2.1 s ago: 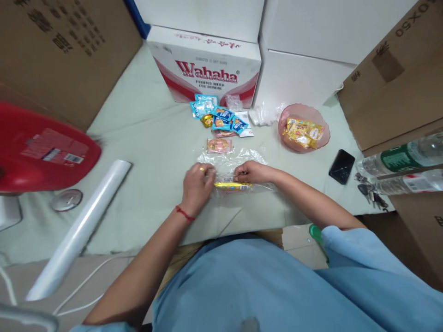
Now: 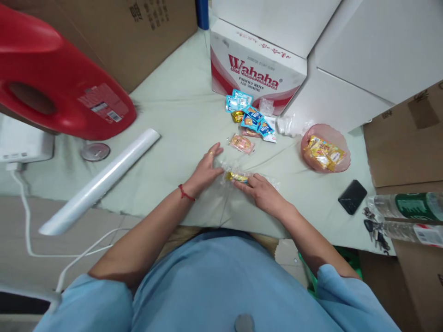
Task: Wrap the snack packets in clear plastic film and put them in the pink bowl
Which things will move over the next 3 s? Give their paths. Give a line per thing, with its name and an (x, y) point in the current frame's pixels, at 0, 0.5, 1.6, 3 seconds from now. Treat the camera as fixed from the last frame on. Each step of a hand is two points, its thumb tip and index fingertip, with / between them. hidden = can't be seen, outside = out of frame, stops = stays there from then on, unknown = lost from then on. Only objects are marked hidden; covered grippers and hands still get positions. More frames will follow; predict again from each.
clear plastic film sheet: (244, 179) (237, 179) (247, 177) (235, 174)
left hand: (221, 169)/(221, 145) (206, 171)/(206, 174) (241, 194)/(248, 182) (216, 188)/(227, 177)
right hand: (247, 189)/(230, 182) (246, 189)/(231, 185) (251, 196)/(242, 197) (238, 185)/(239, 166)

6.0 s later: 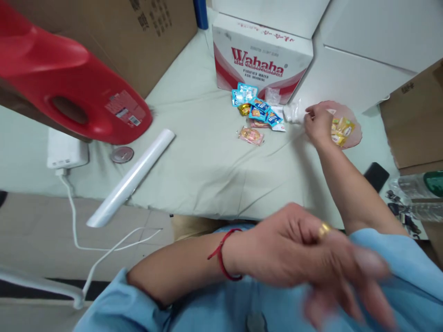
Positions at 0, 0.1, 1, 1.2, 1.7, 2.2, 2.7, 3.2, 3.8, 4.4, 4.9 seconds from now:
clear plastic film sheet: (299, 113) (296, 111) (266, 142) (256, 152) (247, 146) (255, 146) (259, 153) (257, 155) (259, 156) (268, 160) (269, 152)
right hand: (311, 115)/(307, 111) (303, 113)/(297, 111) (271, 140)/(274, 144) (262, 151)/(264, 154) (266, 160)/(262, 163) (255, 156)/(253, 158) (278, 145)/(278, 151) (261, 154)/(260, 150) (281, 142)/(280, 146) (281, 142)/(279, 146) (298, 139)/(293, 144)

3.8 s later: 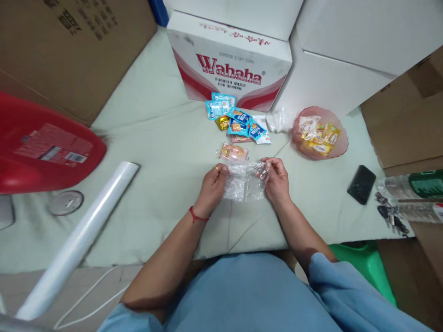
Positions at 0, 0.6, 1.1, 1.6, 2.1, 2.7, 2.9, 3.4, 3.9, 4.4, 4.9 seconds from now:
clear plastic film sheet: (244, 181) (255, 185) (254, 179) (252, 186) (240, 190) (238, 187) (238, 179) (237, 185) (226, 196) (235, 183) (236, 185)
left hand: (229, 166)/(226, 178) (249, 177)/(244, 178) (227, 177)/(221, 178) (219, 183)/(212, 177) (184, 187)/(179, 186) (259, 189)/(257, 190) (241, 178)/(240, 183) (216, 175)/(221, 184) (173, 172)/(186, 176) (219, 200)/(225, 204) (213, 197)/(222, 194)
right hand: (267, 163)/(267, 165) (267, 168)/(265, 167) (286, 162)/(280, 164) (288, 161)/(284, 163) (278, 159)/(277, 161) (279, 157)/(275, 166) (293, 153)/(277, 160) (257, 189)/(258, 190) (273, 186)/(275, 187) (281, 179)/(271, 184) (254, 197)/(258, 196)

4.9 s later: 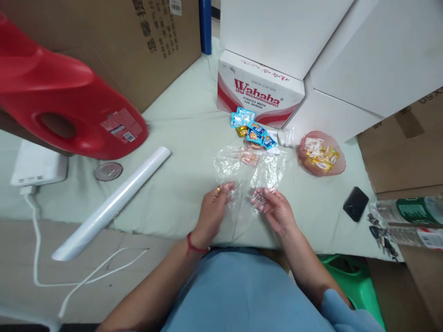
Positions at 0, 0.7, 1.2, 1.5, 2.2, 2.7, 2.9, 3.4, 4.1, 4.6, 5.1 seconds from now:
clear plastic film sheet: (249, 180) (246, 198) (253, 196) (257, 196) (248, 198) stops
gold snack bars: (242, 131) (242, 131) (242, 131) (242, 131) (242, 131) (242, 131) (242, 131) (242, 131) (244, 128) (255, 173) (244, 193)
dark blue snack packet: (258, 129) (258, 129) (258, 129) (258, 129) (258, 127) (268, 125) (256, 138) (253, 139) (253, 136) stops
left hand: (231, 184)/(236, 185) (203, 184)/(201, 182) (228, 172)/(228, 161) (231, 175)/(233, 160) (230, 181)/(229, 168) stops
right hand: (265, 190)/(266, 192) (277, 194)/(281, 199) (284, 201)/(286, 203) (287, 194)/(286, 189) (261, 128)/(263, 125) (264, 121)/(264, 126) (257, 132)/(266, 138) (252, 133)/(265, 134) (248, 134)/(246, 125) (257, 180)/(249, 166) (248, 201)/(246, 185)

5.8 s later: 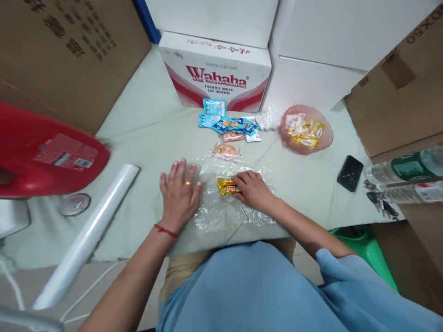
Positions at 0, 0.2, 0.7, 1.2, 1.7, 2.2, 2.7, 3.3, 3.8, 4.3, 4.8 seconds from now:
clear plastic film sheet: (232, 196) (232, 196) (232, 196) (233, 194) (232, 178) (230, 177) (224, 181) (233, 185) (231, 184) (240, 186) (245, 185)
gold snack bars: (230, 185) (230, 187) (228, 189) (235, 188) (235, 188) (237, 186) (229, 184) (232, 187) (230, 185) (235, 187) (239, 187)
left hand: (200, 183)/(199, 165) (207, 198)/(213, 180) (203, 202)/(209, 184) (196, 221)/(204, 218) (200, 174)/(202, 177) (214, 193)/(225, 183) (210, 191)/(220, 185) (216, 176)/(210, 178) (209, 179)/(203, 182) (248, 198)/(245, 182) (246, 200)/(244, 181)
right hand: (234, 195)/(229, 181) (234, 195)/(230, 182) (232, 198)/(229, 181) (264, 221)/(260, 217) (265, 176)/(264, 176) (237, 164)/(235, 154) (238, 192)/(224, 191) (236, 196)/(224, 193) (236, 196)/(224, 190) (245, 199)/(235, 198) (266, 183)/(268, 184)

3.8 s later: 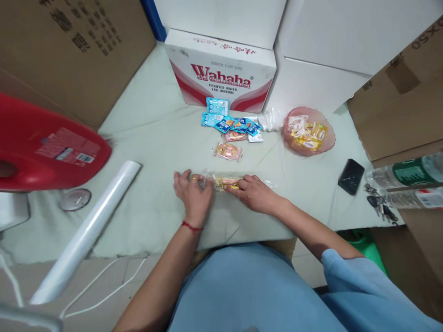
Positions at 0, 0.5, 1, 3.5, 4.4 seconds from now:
clear plastic film sheet: (232, 183) (242, 185) (246, 185) hidden hidden
gold snack bars: (231, 184) (236, 186) (240, 186) (304, 141) (299, 136)
left hand: (210, 178)/(204, 180) (249, 198)/(247, 181) (246, 199)/(245, 181) (228, 204)/(233, 201) (225, 206)/(234, 202)
right hand: (237, 195)/(225, 189) (246, 199)/(236, 198) (267, 183)/(269, 184) (306, 115)/(307, 120) (290, 94)/(290, 105)

